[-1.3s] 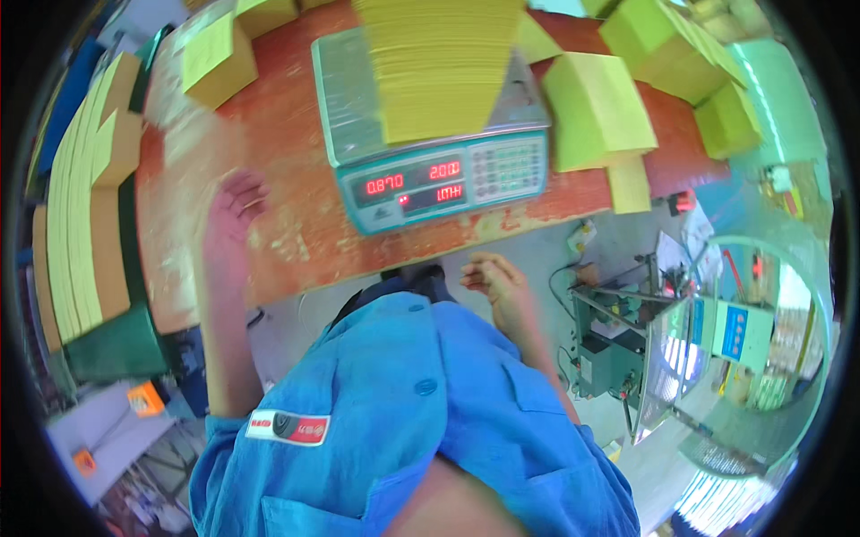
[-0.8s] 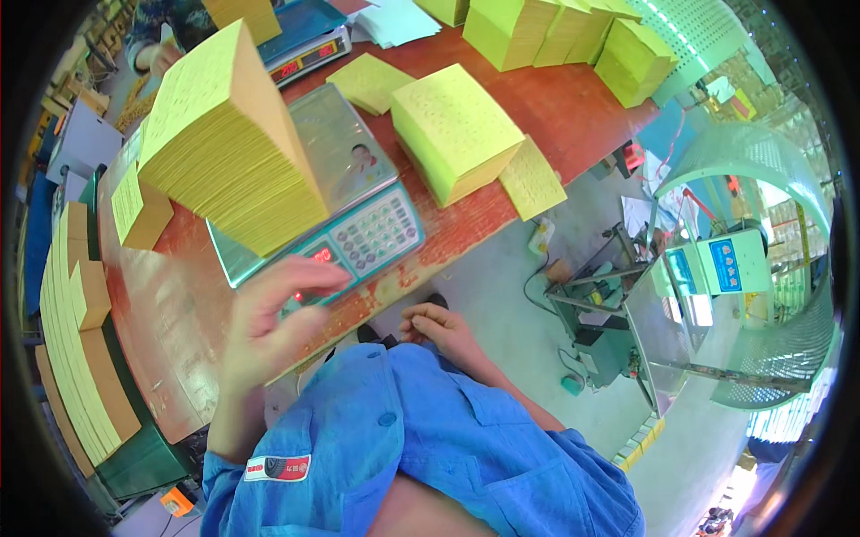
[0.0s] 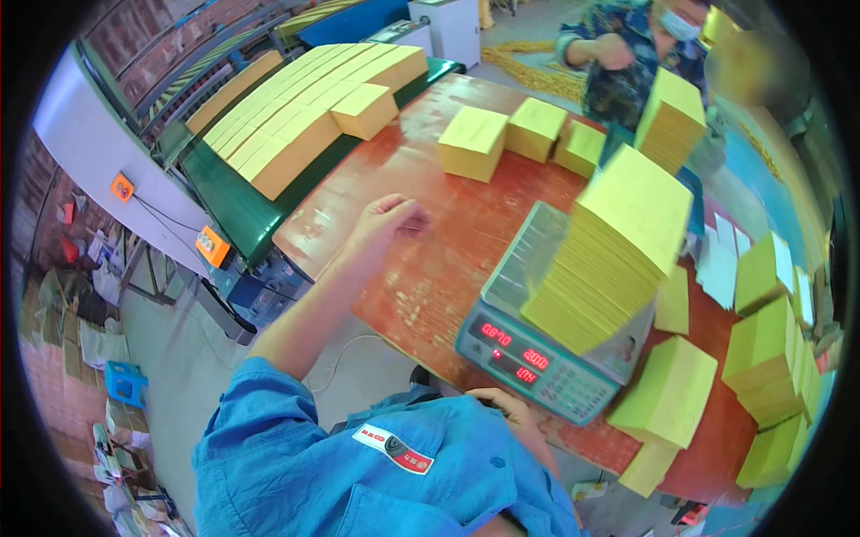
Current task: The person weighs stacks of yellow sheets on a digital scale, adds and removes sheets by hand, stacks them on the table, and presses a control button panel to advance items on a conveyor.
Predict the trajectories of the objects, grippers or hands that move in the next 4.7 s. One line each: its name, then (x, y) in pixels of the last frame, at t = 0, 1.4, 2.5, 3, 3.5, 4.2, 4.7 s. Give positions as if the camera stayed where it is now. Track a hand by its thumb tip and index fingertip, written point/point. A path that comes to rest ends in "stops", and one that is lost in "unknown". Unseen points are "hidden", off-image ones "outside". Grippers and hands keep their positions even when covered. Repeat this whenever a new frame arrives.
short stack of yellow sheets: (364, 110) (389, 158) (424, 265) stops
thin bunch of yellow sheets: hidden hidden (419, 254) (421, 241) (416, 247) (613, 152) (644, 196)
left hand: (413, 204)/(422, 211) (375, 149)/(380, 154) (398, 292)/(405, 281) (388, 274)/(393, 272) (382, 288)/(391, 276) (559, 115)/(566, 128) (615, 163)/(606, 171)
right hand: (480, 413)/(472, 395) (424, 366)/(426, 355) (484, 443)/(481, 432) (457, 393)/(449, 384) (425, 272)/(434, 273) (660, 191)/(673, 160) (681, 220)/(691, 200)

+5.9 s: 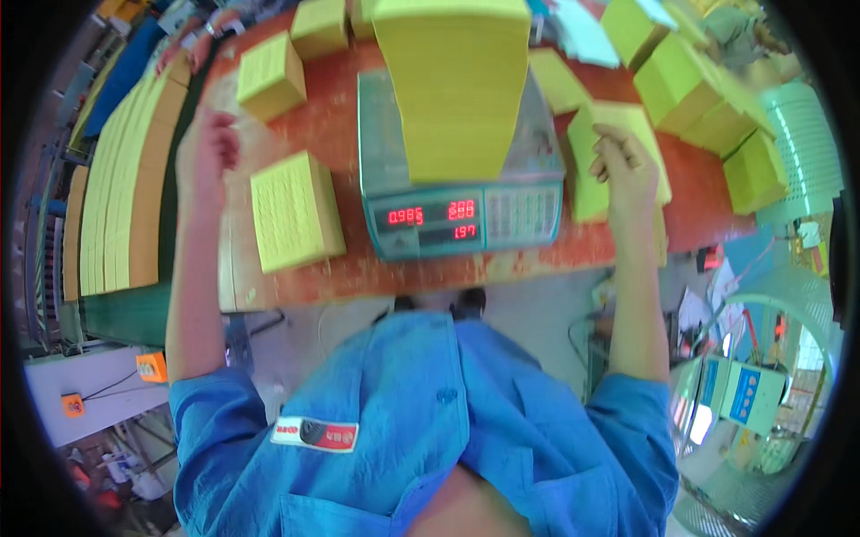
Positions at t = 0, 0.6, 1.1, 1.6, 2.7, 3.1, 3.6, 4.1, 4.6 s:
tall stack of yellow sheets: (451, 87) (451, 87) (451, 87) (452, 92) (709, 130) (720, 170) (749, 172) stops
left hand: (208, 110)/(231, 123) (198, 153)/(222, 163) (287, 2)/(319, 22) (438, 17)/(441, 37) (591, 29)/(587, 36) (711, 143)/(700, 145) (755, 151)/(732, 146) (761, 214)/(743, 202) (249, 384)/(260, 369)
right hand: (605, 144)/(596, 131) (587, 155)/(576, 143) (539, 65)/(523, 60) (521, 92)/(500, 88) (711, 195)/(692, 180) (711, 207)/(699, 202) (714, 213)/(720, 209) (713, 236)/(711, 221) (421, 362)/(406, 365)

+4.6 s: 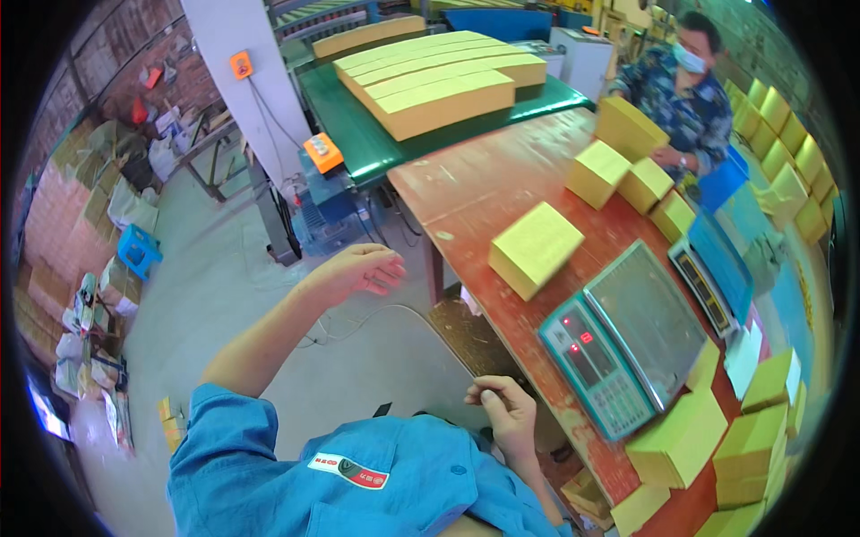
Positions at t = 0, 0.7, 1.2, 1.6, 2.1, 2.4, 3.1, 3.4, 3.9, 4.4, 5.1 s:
short stack of yellow sheets: (535, 250) (535, 250) (535, 250) (535, 250) (535, 250) (535, 250) (535, 250) (535, 250) (523, 258) (476, 281) (611, 310)
left hand: (392, 255)/(403, 262) (322, 172)/(322, 162) (314, 169)/(319, 154) (313, 168)/(319, 152) (308, 171)/(316, 155) (307, 170)/(315, 155) (303, 167)/(311, 153) (317, 151)/(320, 141) (562, 247)/(553, 238) (480, 263)/(496, 238) (578, 281)/(590, 291)
right hand: (485, 394)/(477, 384) (399, 255)/(394, 256) (372, 230)/(371, 230) (380, 227)/(383, 224) (401, 254)/(401, 251) (409, 259)/(409, 256) (441, 296)/(439, 291) (444, 306)/(441, 301) (466, 324)/(461, 317) (471, 319)/(461, 313) (573, 366)/(644, 341)

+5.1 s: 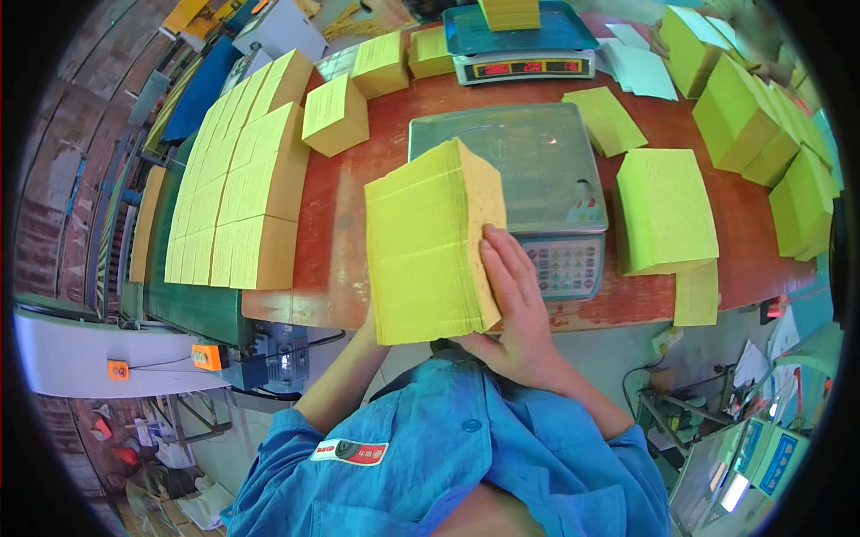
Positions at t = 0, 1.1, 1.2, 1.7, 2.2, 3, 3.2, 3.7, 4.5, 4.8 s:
short stack of yellow sheets: (433, 244) (503, 124) (510, 124) (515, 133) (501, 134) (512, 139) stops
short stack of yellow sheets: (335, 115) (335, 115) (335, 115) (335, 115) (335, 118) (337, 189) (348, 178) (343, 273) (334, 288) (324, 294)
left hand: (395, 240)/(422, 224) (448, 156)/(487, 145) (453, 148)/(489, 140) (488, 199)/(512, 191) (360, 110)/(325, 96) (342, 205)/(328, 159) (353, 196)/(342, 150) (307, 267)/(308, 237) (310, 319)/(321, 308) (304, 323)/(332, 319)
right hand: (457, 331)/(485, 243) (527, 174)/(543, 104) (539, 169)/(559, 103) (533, 173)/(530, 107) (517, 194)/(512, 134) (388, 337)/(387, 299) (382, 334)/(384, 302) (377, 315)/(389, 289) (473, 363)/(466, 350) (670, 341)/(669, 326)

